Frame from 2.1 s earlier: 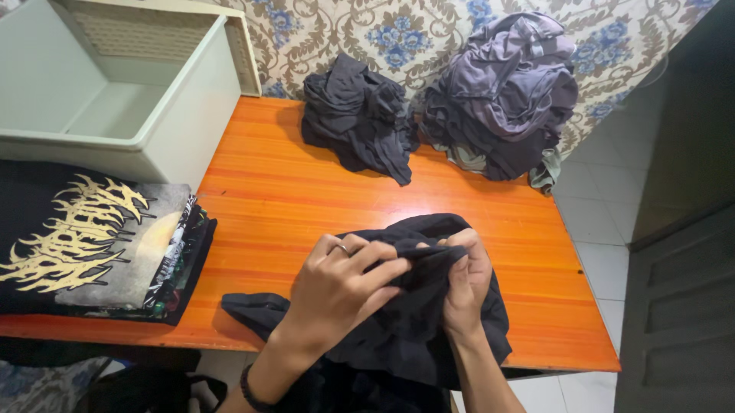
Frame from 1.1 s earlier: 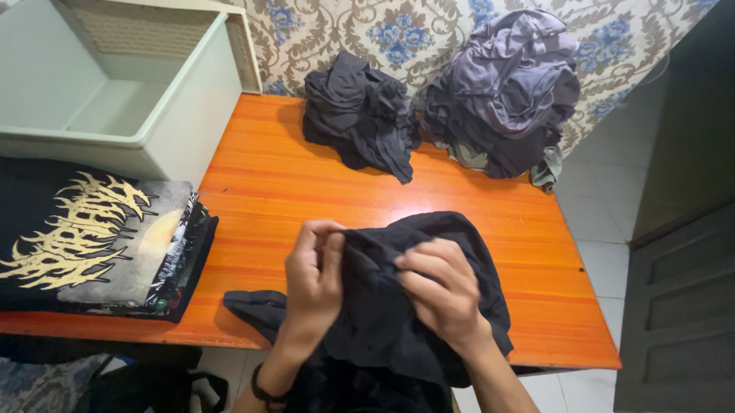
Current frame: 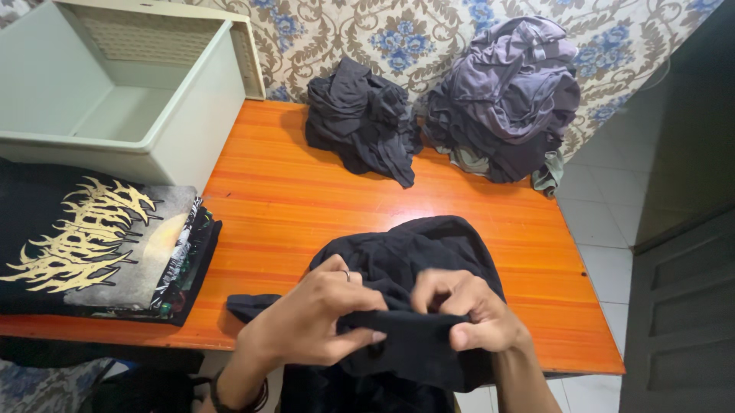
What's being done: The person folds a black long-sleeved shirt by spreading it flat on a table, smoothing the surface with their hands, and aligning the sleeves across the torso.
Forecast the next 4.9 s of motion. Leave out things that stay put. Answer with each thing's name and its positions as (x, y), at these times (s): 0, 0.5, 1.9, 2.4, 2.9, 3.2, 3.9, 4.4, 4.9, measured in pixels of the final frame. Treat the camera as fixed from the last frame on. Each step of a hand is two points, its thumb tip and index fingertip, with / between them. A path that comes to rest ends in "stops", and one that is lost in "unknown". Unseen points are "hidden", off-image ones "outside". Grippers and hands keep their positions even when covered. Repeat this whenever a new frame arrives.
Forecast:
black long-sleeved shirt: (396, 296) (397, 306) (391, 281) (377, 287) (404, 265) (387, 260) (400, 262) (377, 238) (389, 265)
left hand: (378, 339)/(375, 321) (393, 335)/(401, 305) (309, 147)/(320, 135) (304, 279)/(294, 286) (333, 212)/(336, 204) (377, 217)/(372, 184) (322, 244)/(328, 230) (427, 281)/(420, 251) (338, 202)/(345, 211)
right hand: (462, 338)/(463, 335) (416, 342)/(417, 329) (576, 103)/(573, 110) (426, 325)/(436, 273) (484, 186)/(495, 182) (409, 281)/(427, 236) (491, 226)/(496, 220) (482, 212)/(478, 173) (477, 241)/(470, 228)

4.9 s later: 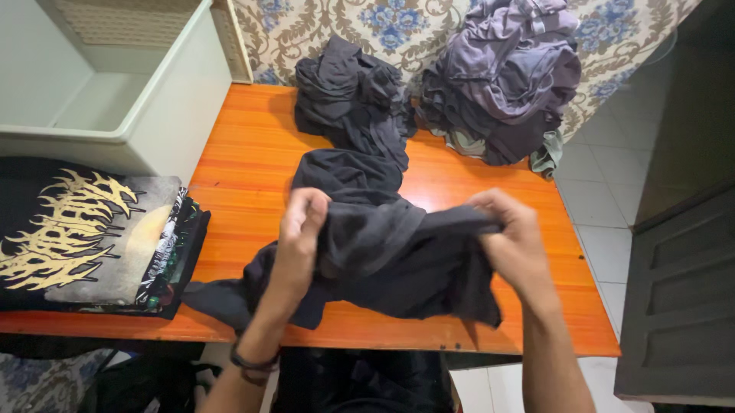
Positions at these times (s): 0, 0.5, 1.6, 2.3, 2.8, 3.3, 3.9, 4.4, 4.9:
black long-sleeved shirt: (379, 252) (390, 258) (378, 269) (387, 274) (376, 277) (365, 281) (382, 267) (395, 292) (384, 285)
left hand: (323, 189)/(332, 197) (305, 189)/(315, 182) (320, 210)/(314, 183) (351, 271)/(344, 267) (336, 259)/(352, 256) (350, 270)/(358, 198) (312, 218)/(321, 194) (410, 257)/(402, 240) (355, 307)/(349, 303)
right hand: (470, 225)/(463, 211) (488, 216)/(488, 202) (434, 184)/(419, 205) (449, 164)/(440, 179) (373, 248)/(375, 244) (373, 278)/(371, 247) (496, 194)/(488, 191) (463, 205)/(454, 207) (484, 301)/(478, 289)

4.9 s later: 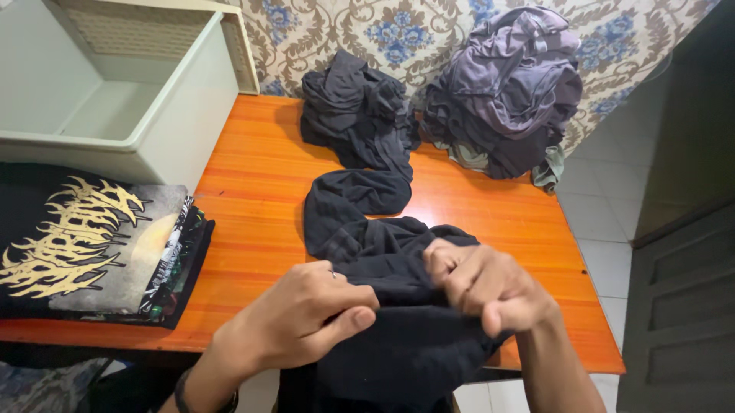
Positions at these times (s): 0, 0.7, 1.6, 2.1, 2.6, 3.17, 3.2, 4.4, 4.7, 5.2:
black long-sleeved shirt: (396, 304) (393, 289) (404, 230) (394, 227) (400, 221) (398, 210) (399, 210) (414, 209) (401, 212) (396, 200)
left hand: (367, 325)/(360, 320) (344, 250)/(373, 213) (390, 139)/(424, 110) (396, 137)/(365, 151) (391, 185)/(406, 148) (379, 129)/(406, 111) (378, 130)/(407, 111) (410, 152)/(418, 105) (426, 132)/(429, 98) (396, 136)/(392, 141)
right hand: (500, 325)/(490, 310) (386, 247)/(390, 233) (431, 125)/(434, 120) (418, 170)/(427, 159) (411, 181)/(420, 171) (418, 141)/(426, 130) (418, 138)/(423, 128) (469, 96)/(469, 97) (456, 101)/(457, 101) (462, 96)/(460, 100)

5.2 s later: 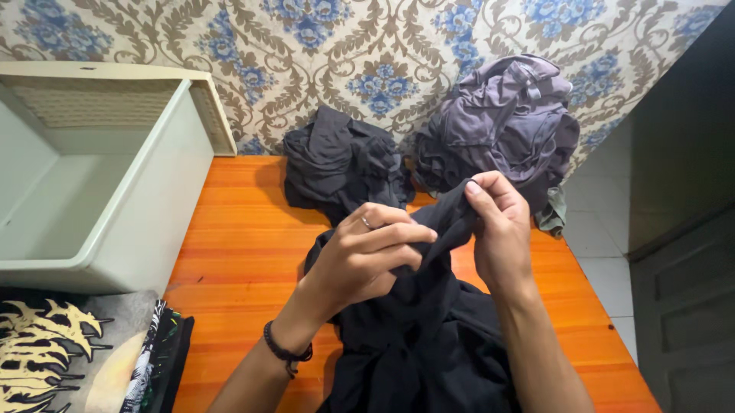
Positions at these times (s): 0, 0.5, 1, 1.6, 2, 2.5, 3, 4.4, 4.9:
black long-sleeved shirt: (413, 321) (420, 299) (421, 297) (412, 288) (415, 286) (413, 283) (404, 274) (420, 287) (398, 276)
left hand: (408, 251)/(405, 261) (433, 231)/(422, 226) (425, 261)/(418, 241) (399, 191)/(397, 208) (410, 209)/(409, 191) (390, 207)/(375, 203) (374, 216)/(367, 216) (415, 215)/(416, 196) (287, 152)/(296, 140)
right hand: (472, 184)/(470, 188) (471, 188)/(467, 189) (447, 192)/(445, 194) (424, 236)/(421, 213) (438, 196)/(436, 188) (459, 210)/(440, 228) (433, 198)/(441, 187) (434, 198)/(436, 192) (429, 234)/(427, 218)

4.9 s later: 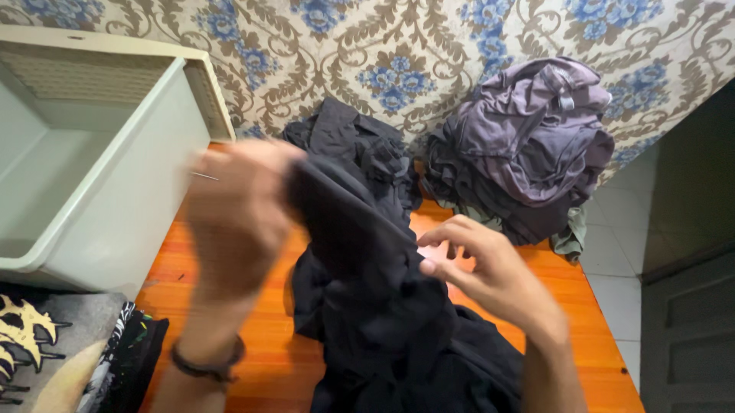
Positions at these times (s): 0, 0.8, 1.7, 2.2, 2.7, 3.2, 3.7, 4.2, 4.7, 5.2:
black long-sleeved shirt: (385, 321) (379, 402) outside outside outside outside outside outside outside outside
left hand: (272, 166)/(283, 153) (357, 340)/(347, 291) outside/(240, 408) outside outside (282, 353)/(276, 346) (229, 380)/(249, 376) (267, 395)/(268, 368) outside/(361, 395) outside
right hand: (427, 269)/(426, 249) outside outside (465, 330)/(465, 309) (551, 365)/(561, 322) outside (543, 349)/(526, 339) (619, 340)/(597, 327) (612, 333)/(584, 328) outside

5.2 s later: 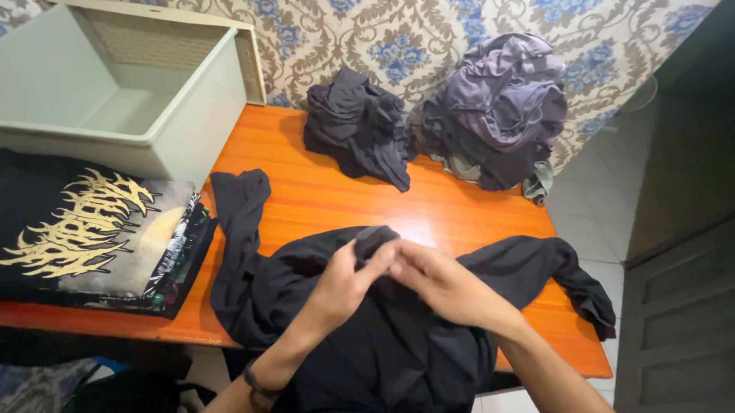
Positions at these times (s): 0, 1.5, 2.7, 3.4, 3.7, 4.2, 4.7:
black long-sleeved shirt: (390, 327) (325, 214) (423, 180) (401, 239) (399, 239) (394, 235) (389, 235)
left hand: (387, 248)/(401, 248) (195, 127)/(190, 60) outside (339, 281)/(350, 281) (384, 327)/(386, 302) (298, 247)/(300, 247) (332, 275)/(326, 260)
right hand: (397, 258)/(384, 252) (472, 169)/(451, 141) (631, 128)/(629, 113) (447, 341)/(461, 321) (431, 370)/(435, 347) (524, 237)/(521, 234) (509, 383)/(509, 325)

